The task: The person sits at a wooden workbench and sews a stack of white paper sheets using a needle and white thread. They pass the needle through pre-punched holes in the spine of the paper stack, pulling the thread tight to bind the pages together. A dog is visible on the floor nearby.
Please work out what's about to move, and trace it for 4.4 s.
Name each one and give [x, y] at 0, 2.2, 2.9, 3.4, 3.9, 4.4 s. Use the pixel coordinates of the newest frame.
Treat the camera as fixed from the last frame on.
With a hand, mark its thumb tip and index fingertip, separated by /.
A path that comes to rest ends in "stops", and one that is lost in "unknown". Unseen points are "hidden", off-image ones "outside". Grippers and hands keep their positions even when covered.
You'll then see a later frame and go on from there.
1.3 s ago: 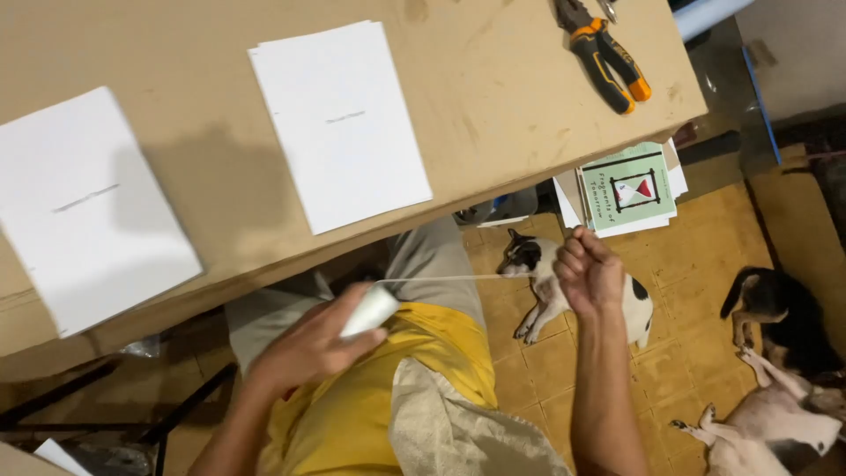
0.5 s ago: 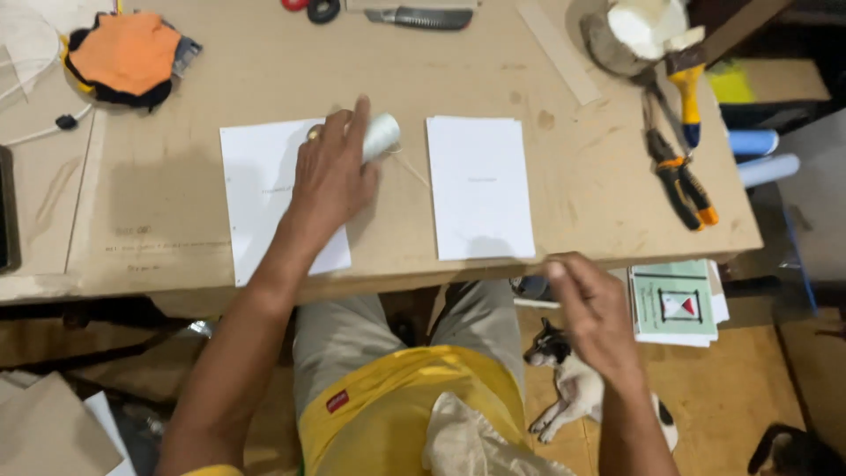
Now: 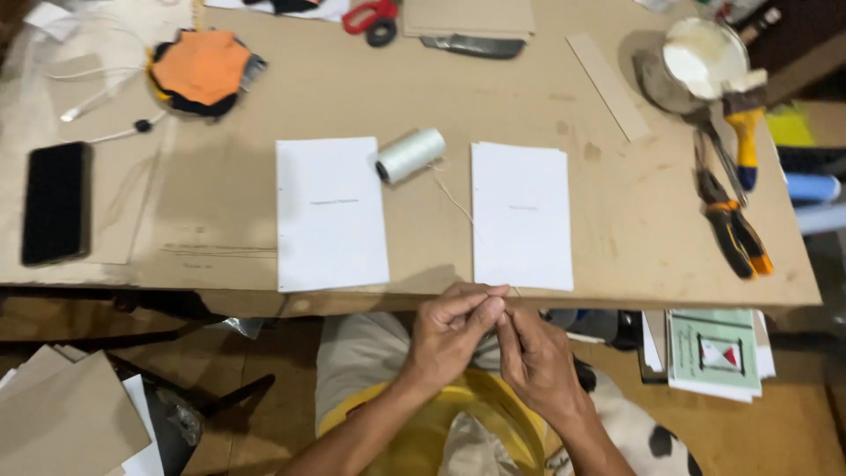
left hand: [505, 308]/[508, 293] [450, 315]/[462, 303] [494, 333]/[498, 305] [493, 333]/[501, 308] [492, 331]/[499, 306] [489, 328]/[493, 302]
right hand: [504, 320]/[484, 306] [706, 148]/[695, 154] [503, 312]/[508, 302] [496, 307]/[500, 298] stops

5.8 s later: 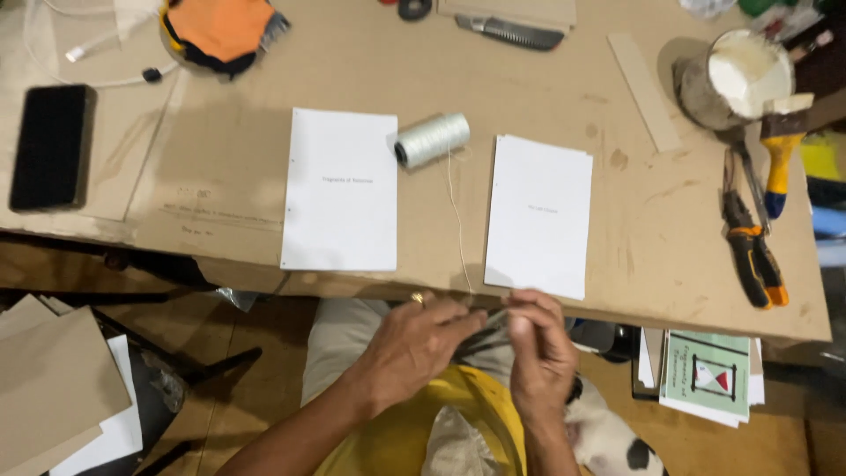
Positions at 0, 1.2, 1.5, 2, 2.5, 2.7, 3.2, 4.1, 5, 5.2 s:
spool of white thread: [431, 139] [431, 139] [431, 139] [431, 139] [457, 60] [442, 65] stops
paper stack titled Fragments of Tomorrow: [341, 189] [341, 189] [341, 189] [341, 189] [341, 189] [341, 196] [390, 219] [427, 219] stops
paper stack titled The Last Chapter: [539, 214] [540, 215] [544, 209] [573, 134] stops
threaded sewing needle: [500, 313] [565, 339] [569, 318] [588, 227] [557, 286] [544, 283] [579, 269] [427, 250] [418, 260] [413, 265]
left hand: [472, 335]/[484, 317] [468, 251]/[484, 248] [462, 263]/[495, 253] [512, 184]/[536, 154] [461, 96]/[479, 22] [378, 134]/[356, 88] [369, 195]/[302, 183] [389, 290]/[404, 209] stops
right hand: [517, 320]/[506, 314] [574, 335]/[567, 334] [577, 320]/[568, 313] [602, 224]/[593, 225] [575, 278]/[570, 271] [572, 269]/[567, 272] [595, 253]/[594, 259] [440, 243]/[442, 235] [435, 255]/[433, 249] [420, 262]/[416, 260]

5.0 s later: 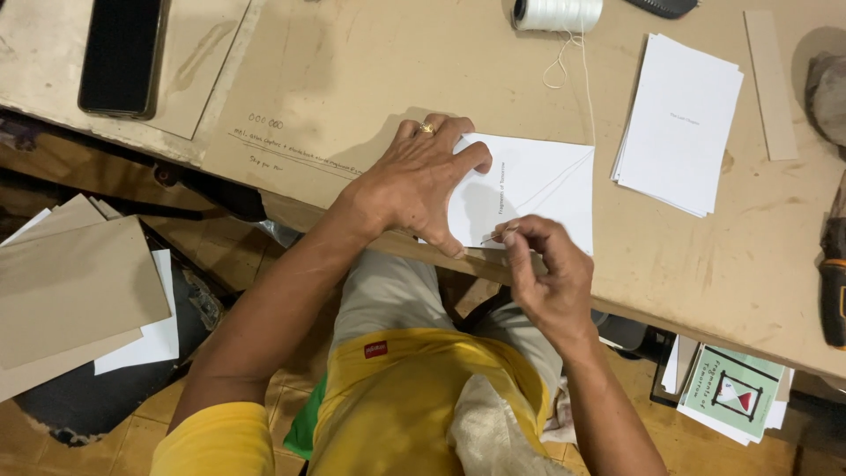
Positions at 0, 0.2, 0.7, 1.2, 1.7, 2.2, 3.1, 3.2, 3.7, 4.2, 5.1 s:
paper stack titled Fragments of Tomorrow: [512, 196] [512, 196] [512, 227] [504, 227] [504, 226] [502, 221] [501, 223] [504, 224] [506, 215] stops
threaded sewing needle: [493, 237] [488, 241] [477, 273] [477, 274] [449, 322] [448, 329] [448, 343] [448, 345] [432, 261] [431, 259] [427, 267]
left hand: [454, 258]/[478, 176] [455, 259]/[480, 176] [447, 279]/[482, 202] [470, 276]/[473, 267] [432, 335]/[430, 338] [405, 262]/[430, 249] [411, 251]/[422, 245] [418, 254]/[427, 243] [423, 241]/[432, 236] [421, 242]/[429, 236] [428, 244]/[433, 233]
right hand: [512, 235]/[513, 228] [496, 239]/[492, 236] [481, 277]/[474, 271] [483, 284]/[481, 263] [529, 325]/[516, 337] [559, 326]/[546, 308] [532, 363]/[521, 353] [463, 351]/[455, 335] [427, 289]/[423, 279] [430, 284]/[423, 271] [428, 293]/[415, 280]

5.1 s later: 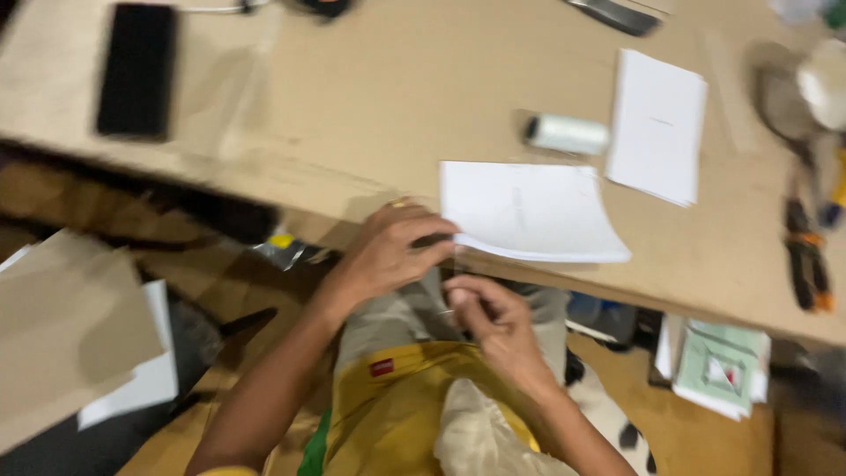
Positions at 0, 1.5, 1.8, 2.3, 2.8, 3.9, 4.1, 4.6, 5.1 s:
paper stack titled Fragments of Tomorrow: [529, 212] [500, 222] [508, 220] [519, 213] stops
threaded sewing needle: [455, 268] hidden [705, 197] [674, 224] [588, 253] [567, 267] [551, 267] [534, 268] [530, 286]
left hand: [458, 245]/[462, 234] [437, 263]/[442, 262] [428, 251]/[437, 251] [430, 253]/[450, 245] [536, 279]/[534, 270] [533, 268]/[530, 266] [532, 268]/[529, 264] [530, 268]/[529, 263] [514, 272]/[524, 266]
right hand: [459, 293]/[445, 282] [552, 245]/[541, 237] [699, 217]/[675, 214] [673, 256]/[665, 236] [596, 243]/[587, 242] [575, 247]/[570, 240] [562, 261]/[554, 259] [547, 276]/[542, 264] [536, 300]/[527, 289]

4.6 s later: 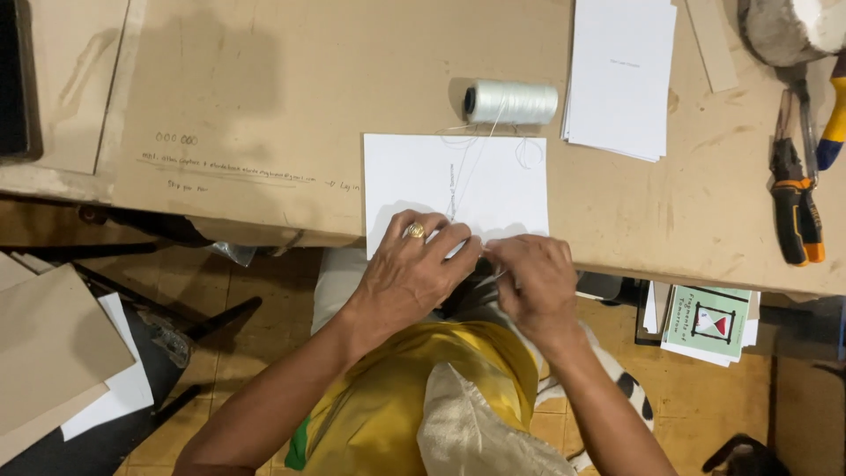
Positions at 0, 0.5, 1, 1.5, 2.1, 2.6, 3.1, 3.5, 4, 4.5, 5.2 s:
threaded sewing needle: [484, 251] [482, 270] [499, 282] hidden hidden [542, 258] [542, 253] [541, 252] [539, 246] [537, 264] [636, 255]
left hand: [473, 255]/[471, 250] [457, 261]/[466, 254] [456, 279]/[469, 250] [334, 243]/[342, 227] [503, 254]/[528, 256] [529, 240]/[539, 231] [529, 242]/[537, 232] [525, 246]/[538, 234] [523, 258]/[539, 255] [532, 274]/[525, 269] [525, 268]/[526, 269]
right hand: [499, 258]/[491, 247] [489, 285]/[478, 274] [504, 309]/[509, 282] [620, 346]/[613, 335] [576, 318]/[575, 303] [550, 285]/[536, 269] [549, 277]/[536, 261] [548, 275]/[534, 261] [541, 267]/[524, 255] [546, 279]/[554, 257] [614, 259]/[595, 251]

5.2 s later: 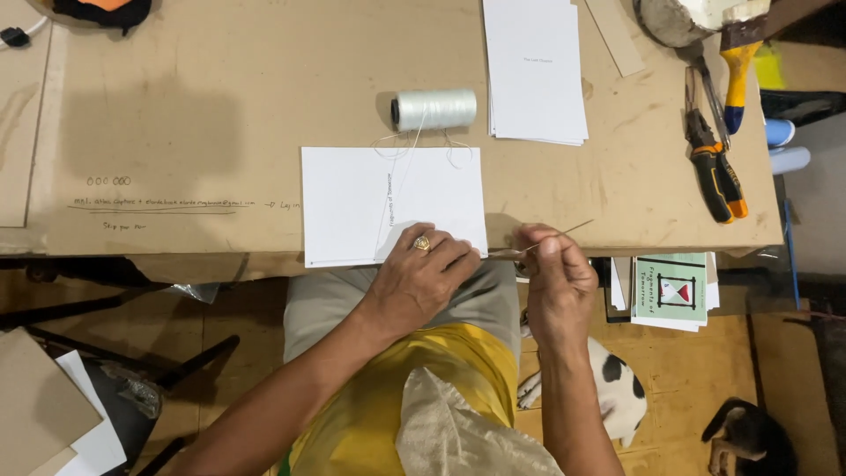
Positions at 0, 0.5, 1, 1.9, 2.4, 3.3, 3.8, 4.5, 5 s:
threaded sewing needle: [568, 231] [610, 240] [553, 243] [443, 251] [441, 251] [427, 250] [426, 260] [431, 271] [438, 284]
left hand: [470, 259]/[472, 259] [433, 320]/[438, 304] [449, 256]/[463, 265] [432, 254]/[422, 262] [434, 248]/[423, 253] [434, 242]/[422, 256] [436, 282]/[418, 275] [410, 276]/[425, 266] [419, 286]/[429, 281]
right hand: [550, 238]/[532, 233] [603, 261]/[594, 245] [583, 271]/[581, 256] [473, 228]/[468, 219] [460, 238]/[454, 236] [431, 244]/[427, 250] [437, 262]/[430, 262] [475, 209]/[450, 203] [451, 260]/[444, 258]

